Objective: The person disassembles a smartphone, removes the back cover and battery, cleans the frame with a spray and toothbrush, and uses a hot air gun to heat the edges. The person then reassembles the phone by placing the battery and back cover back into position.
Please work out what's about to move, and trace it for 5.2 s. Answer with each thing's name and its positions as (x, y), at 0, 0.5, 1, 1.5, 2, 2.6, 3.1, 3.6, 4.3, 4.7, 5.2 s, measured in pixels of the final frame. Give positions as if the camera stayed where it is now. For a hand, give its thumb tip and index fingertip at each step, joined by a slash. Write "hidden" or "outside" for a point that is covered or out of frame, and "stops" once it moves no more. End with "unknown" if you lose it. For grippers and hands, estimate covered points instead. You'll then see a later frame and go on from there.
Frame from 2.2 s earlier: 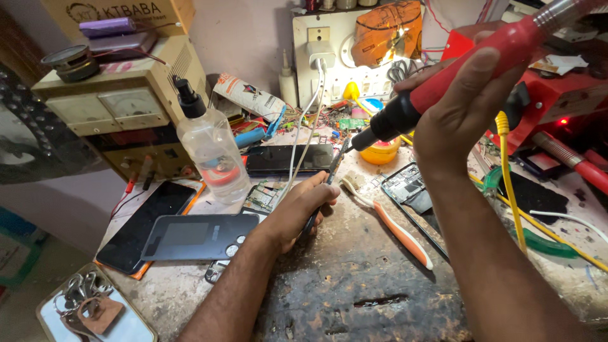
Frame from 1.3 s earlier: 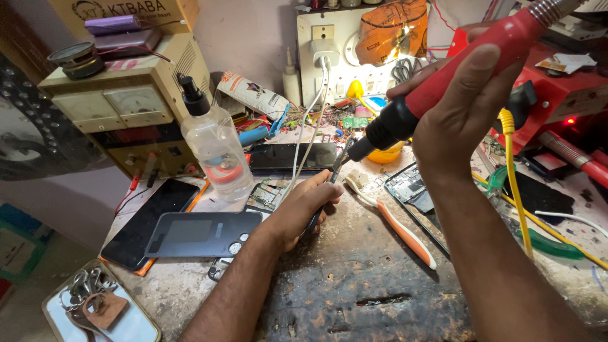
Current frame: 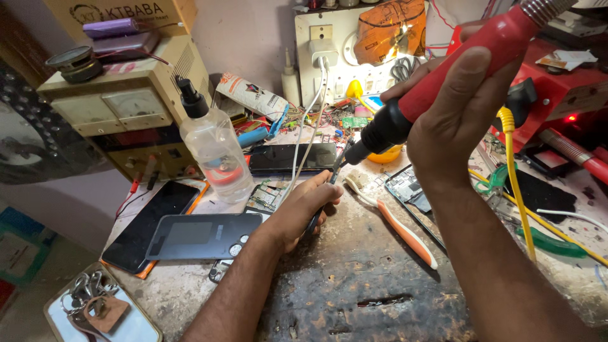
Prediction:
red hot air gun: (439, 84) (441, 83) (447, 80) (446, 81) outside (536, 89) (514, 99) stops
black smartphone: (327, 187) (326, 187) (327, 188) (327, 186) (322, 183) (327, 182) (328, 182) (330, 181) (301, 159) (309, 165) (313, 167)
orange and white toothbrush: (392, 220) (392, 220) (392, 220) (392, 220) (392, 220) (392, 220) (392, 220) (379, 206) (367, 231) (385, 241) (385, 241)
left hand: (338, 188)/(340, 192) (337, 189)/(340, 194) (337, 189)/(340, 190) (338, 189)/(340, 193) (325, 181)/(336, 194) (326, 181)/(346, 195) (329, 181)/(346, 195) (325, 160)/(344, 189) (291, 142)/(316, 158) (300, 147)/(320, 154) (306, 150)/(332, 161)
right hand: (474, 68)/(473, 38) (478, 65)/(466, 42) (479, 68)/(479, 37) (474, 64)/(478, 39) (590, 15)/(581, 13) (572, 95)/(550, 100) (576, 213)/(577, 198) (381, 224)/(382, 210) (370, 229)/(370, 218) (358, 185)/(366, 183) (336, 182)/(336, 177)

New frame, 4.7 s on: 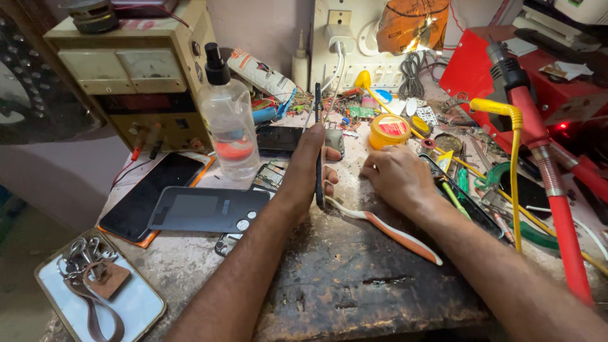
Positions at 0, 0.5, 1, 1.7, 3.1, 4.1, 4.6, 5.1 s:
black smartphone: (319, 147) (322, 151) (334, 155) (354, 177) (359, 184) (364, 180) stops
orange and white toothbrush: (384, 227) (384, 227) (379, 221) (456, 174) (505, 197) stops
opened phone frame: (458, 201) (458, 201) (458, 201) (434, 193) (460, 193) stops
left hand: (315, 127)/(329, 138) (318, 132)/(339, 147) (335, 134)/(319, 122) (359, 159)/(322, 141) (351, 151)/(349, 143) (366, 164)/(331, 122) (403, 196)/(371, 155) (395, 202)/(356, 150)
right hand: (363, 173)/(370, 171) (342, 168)/(341, 163) (376, 229)/(376, 212) (426, 211)/(441, 188) (362, 231)/(358, 181) (380, 191)/(363, 176) (399, 177)/(377, 171) (398, 174)/(391, 174)

